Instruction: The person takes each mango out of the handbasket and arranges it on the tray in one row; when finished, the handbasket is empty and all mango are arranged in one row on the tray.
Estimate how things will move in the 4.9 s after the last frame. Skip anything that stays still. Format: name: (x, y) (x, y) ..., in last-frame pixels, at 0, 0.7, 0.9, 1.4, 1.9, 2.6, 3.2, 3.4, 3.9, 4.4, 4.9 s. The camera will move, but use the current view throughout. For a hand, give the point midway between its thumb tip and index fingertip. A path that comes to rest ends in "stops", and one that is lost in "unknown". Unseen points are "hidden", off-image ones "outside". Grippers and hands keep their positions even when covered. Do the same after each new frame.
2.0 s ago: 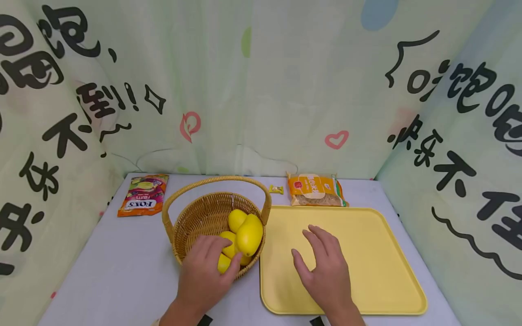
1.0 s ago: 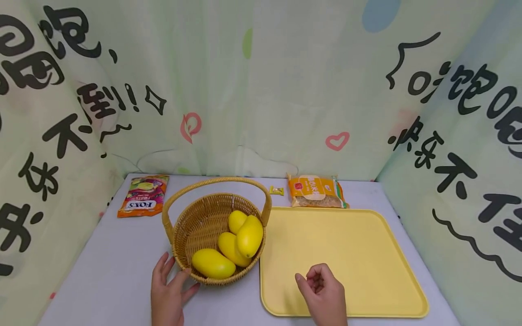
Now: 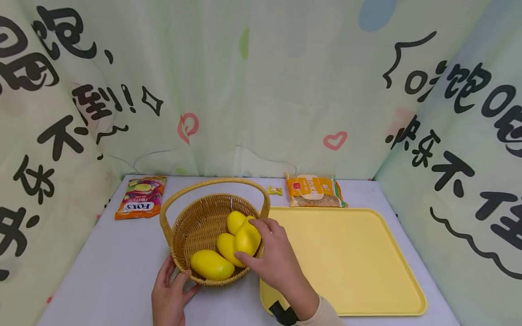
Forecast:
yellow mango: (247, 238) (245, 237) (245, 237) (247, 235) (245, 235) (286, 232) (294, 237) (287, 241) (276, 246) stops
right hand: (251, 236) (240, 236) (242, 237) (246, 237) (245, 239) (286, 233) (292, 238) (285, 245) (275, 252) (274, 253) (277, 246)

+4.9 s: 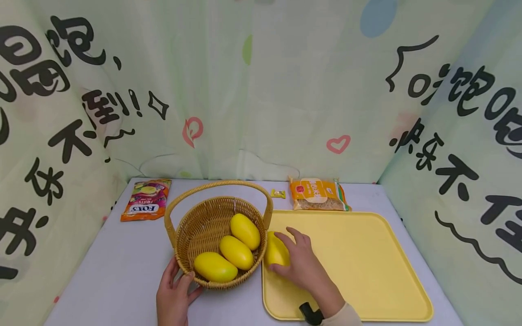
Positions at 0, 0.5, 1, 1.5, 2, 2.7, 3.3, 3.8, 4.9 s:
yellow mango: (215, 267) (215, 267) (215, 267) (215, 267) (215, 266) (214, 266) (213, 265) (213, 265) (225, 262)
right hand: (279, 248) (289, 238) (271, 235) (244, 243) (216, 260) (211, 266) (210, 269) (211, 267) (223, 253)

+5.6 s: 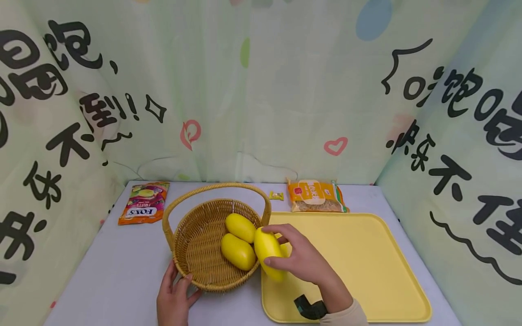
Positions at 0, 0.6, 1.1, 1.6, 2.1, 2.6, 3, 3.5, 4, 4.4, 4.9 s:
yellow mango: (270, 254) (306, 255) (311, 256) (304, 256) stops
right hand: (269, 242) (304, 242) (307, 243) (301, 245) (299, 246) (304, 244) (315, 234) (295, 233) (254, 241) (235, 249) (232, 254)

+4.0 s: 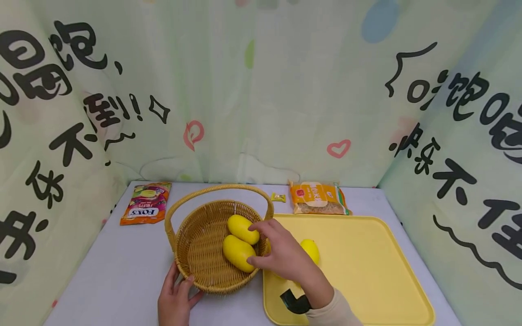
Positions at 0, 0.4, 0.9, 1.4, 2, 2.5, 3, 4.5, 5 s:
yellow mango: (239, 254) (238, 253) (237, 254) (235, 254) (235, 254) (233, 252) (234, 248) (324, 245) (343, 252)
right hand: (257, 243) (237, 250) (234, 256) (234, 259) (234, 258) (232, 253) (236, 242) (328, 233) (343, 239)

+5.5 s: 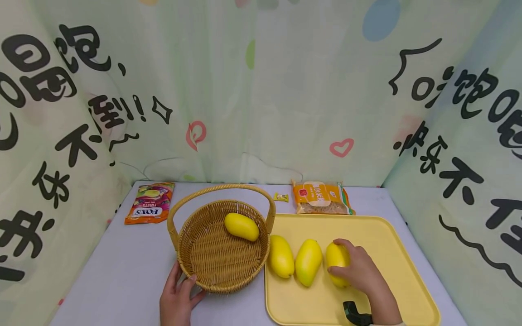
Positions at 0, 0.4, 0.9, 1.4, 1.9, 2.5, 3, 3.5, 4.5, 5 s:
yellow mango: (241, 226) (241, 226) (241, 226) (241, 226) (241, 226) (241, 226) (240, 228) (237, 228) (237, 234) (232, 238)
right hand: (336, 252) (329, 253) (331, 251) (335, 252) (329, 244) (274, 239) (241, 230) (236, 230) (235, 232) (231, 234)

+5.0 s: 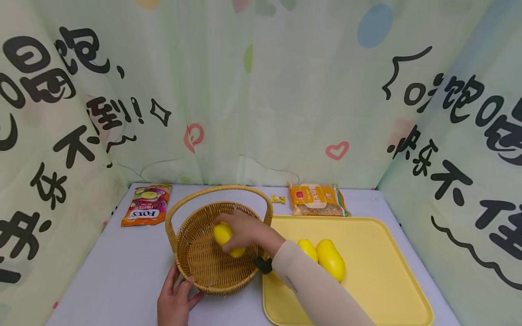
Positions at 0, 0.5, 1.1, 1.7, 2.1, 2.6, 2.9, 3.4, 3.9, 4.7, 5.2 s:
yellow mango: (229, 239) (230, 241) (259, 238) (310, 236) (347, 239) (369, 252) (366, 254) (358, 261) stops
right hand: (228, 235) (231, 234) (263, 228) (315, 225) (351, 228) (369, 240) (363, 245) (355, 251) (352, 252) (353, 253) (365, 251)

